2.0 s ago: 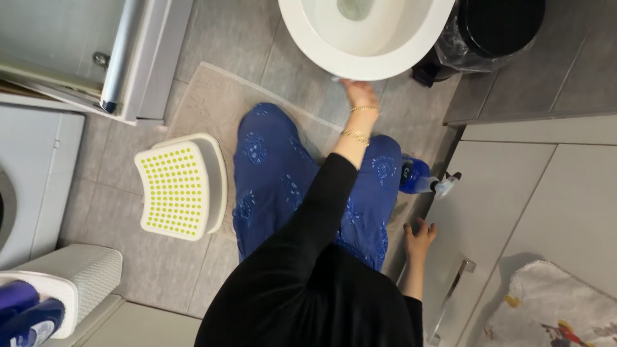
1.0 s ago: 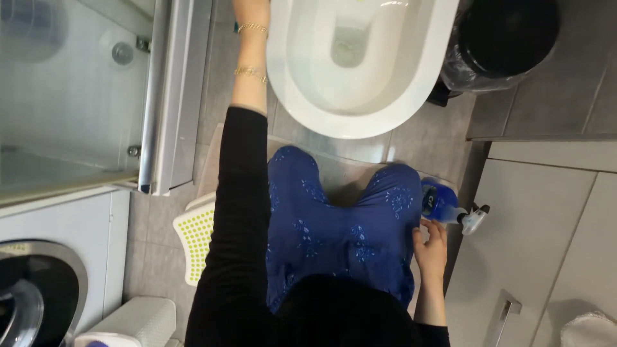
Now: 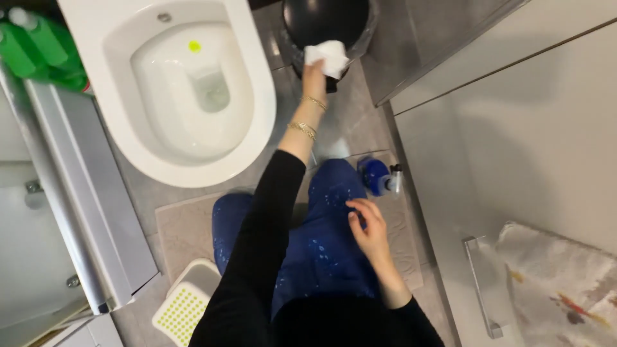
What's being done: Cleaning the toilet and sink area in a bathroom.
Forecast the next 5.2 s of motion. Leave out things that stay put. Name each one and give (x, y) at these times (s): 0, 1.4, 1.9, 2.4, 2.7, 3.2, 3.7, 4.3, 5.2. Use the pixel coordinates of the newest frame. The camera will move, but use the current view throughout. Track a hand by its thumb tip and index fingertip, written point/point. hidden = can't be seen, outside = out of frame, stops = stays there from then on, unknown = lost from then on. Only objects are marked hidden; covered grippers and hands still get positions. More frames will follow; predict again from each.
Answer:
white cleaning wipe: (327, 57) (326, 4) hidden hidden hidden hidden hidden hidden hidden
blue Cif spray bottle: (377, 176) (377, 176) (377, 176) (377, 176) (377, 176) (377, 176) (377, 176) (346, 196) (264, 90)
right hand: (352, 212)/(350, 202) (358, 213)/(354, 205) (355, 217)/(352, 208) (339, 242)/(334, 232) (300, 275)/(291, 264) (285, 302)/(275, 291) (341, 237)/(371, 220) (345, 201)/(363, 182) (171, 140)/(152, 121)

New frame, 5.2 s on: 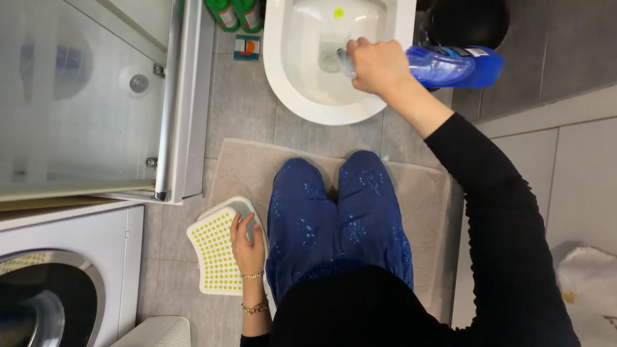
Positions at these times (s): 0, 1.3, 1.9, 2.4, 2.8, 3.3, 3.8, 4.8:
blue Cif spray bottle: (443, 67) (466, 124) (456, 58) (477, 12) (485, 42) (457, 41) (436, 89) (398, 14)
black toilet brush: hidden outside outside outside outside outside (303, 7) (387, 54)
left hand: (256, 224)/(251, 213) (234, 223)/(229, 213) (224, 144)/(220, 132) outside outside outside outside (300, 51)/(297, 39)
right hand: (360, 71)/(357, 51) (410, 88)/(416, 82) outside (411, 23)/(410, 23) (409, 60)/(411, 62) (466, 56)/(474, 42) (435, 102)/(445, 107) (391, 65)/(393, 46)

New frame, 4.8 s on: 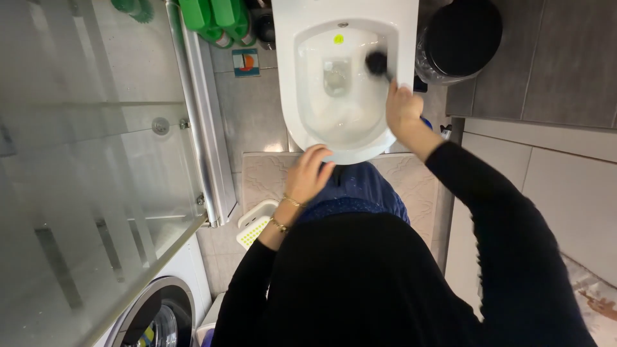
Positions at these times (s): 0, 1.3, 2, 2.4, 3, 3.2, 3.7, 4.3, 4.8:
black toilet brush: (385, 73) (371, 54) (368, 66) (353, 63) (312, 60) (335, 124) (340, 121) (370, 64) (360, 55)
left hand: (332, 164)/(328, 154) (238, 165)/(235, 158) (236, 165)/(233, 158) (234, 165)/(232, 159) (233, 166)/(230, 159) (234, 166)/(231, 159) (235, 165)/(232, 158) (232, 166)/(228, 159) (230, 164)/(227, 157)
right hand: (394, 111)/(394, 90) (365, 85)/(371, 60) (372, 96)/(374, 83) (352, 85)/(355, 77) (330, 86)/(323, 70) (349, 123)/(332, 111) (358, 127)/(342, 119) (364, 72)/(363, 76) (351, 70)/(350, 65)

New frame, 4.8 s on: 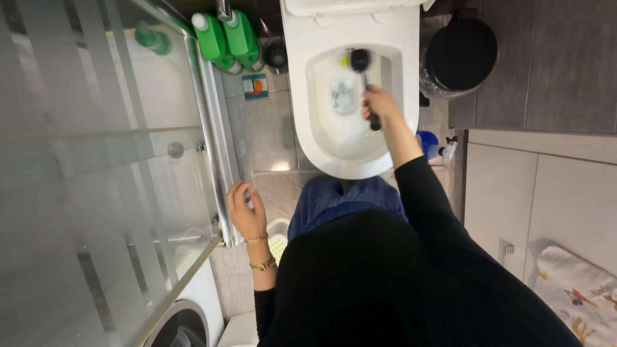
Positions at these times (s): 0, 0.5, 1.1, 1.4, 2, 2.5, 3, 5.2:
black toilet brush: (366, 83) (379, 136) (375, 130) (346, 134) (351, 130) (376, 142) (356, 159) (336, 103)
right hand: (361, 98)/(360, 94) (399, 139)/(389, 136) (388, 146)/(383, 145) (364, 135)/(362, 134) (373, 129)/(361, 129) (396, 150)/(376, 146) (386, 154)/(371, 150) (355, 124)/(344, 106)

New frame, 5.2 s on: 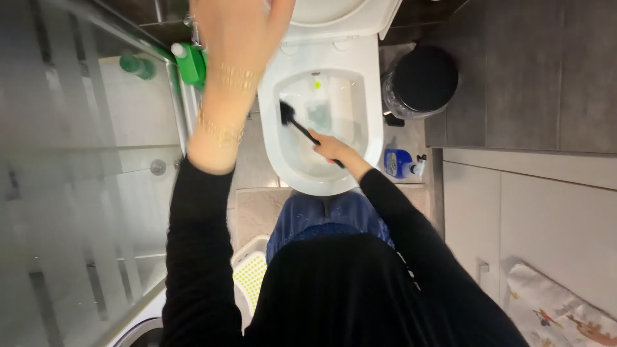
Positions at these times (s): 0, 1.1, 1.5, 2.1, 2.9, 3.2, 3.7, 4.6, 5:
blue Cif spray bottle: (399, 163) (399, 163) (399, 163) (399, 163) (399, 163) (399, 163) (395, 164) (353, 184) (294, 210)
black toilet brush: (304, 130) (311, 115) (319, 166) (362, 150) (323, 137) (342, 140) (342, 130) (319, 72) (344, 94)
right hand: (321, 151)/(312, 132) (314, 133)/(315, 116) (338, 175)/(325, 161) (378, 142)/(379, 137) (339, 155)/(333, 138) (365, 160)/(363, 146) (367, 159)/(364, 138) (344, 78)/(339, 75) (374, 97)/(363, 89)

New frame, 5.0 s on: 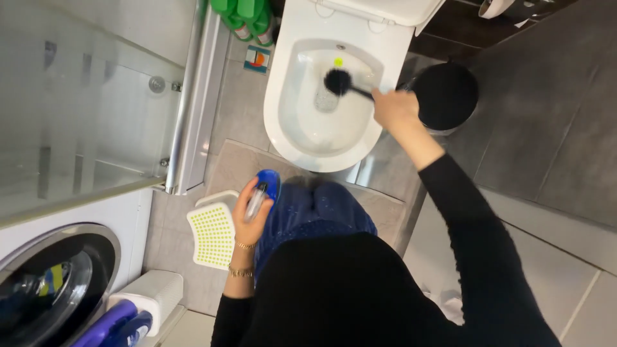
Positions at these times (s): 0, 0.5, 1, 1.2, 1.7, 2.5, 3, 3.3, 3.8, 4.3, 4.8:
blue Cif spray bottle: (264, 189) (265, 175) (260, 179) (252, 169) (247, 155) (247, 183) (260, 179) (258, 181) (265, 184) (267, 181) (253, 201)
black toilet brush: (357, 91) (362, 139) (369, 152) (365, 151) (358, 162) (349, 142) (345, 150) (344, 151) (338, 157) (342, 158) (329, 88)
left hand: (270, 202)/(257, 183) (276, 186)/(271, 169) (270, 179)/(263, 159) (266, 175)/(260, 151) (296, 155)/(285, 144) (266, 175)/(263, 162) (287, 166)/(278, 160) (299, 169)/(288, 165) (304, 171)/(291, 166) (305, 166)/(291, 165) (272, 181)/(267, 170)
right hand: (385, 105)/(378, 93) (377, 173)/(381, 165) (371, 185)/(378, 173) (367, 188)/(375, 176) (361, 194)/(361, 182) (341, 153)/(347, 149) (364, 173)/(359, 156) (361, 175)/(361, 170) (348, 183)/(346, 178) (347, 181)/(346, 184) (326, 100)/(327, 106)

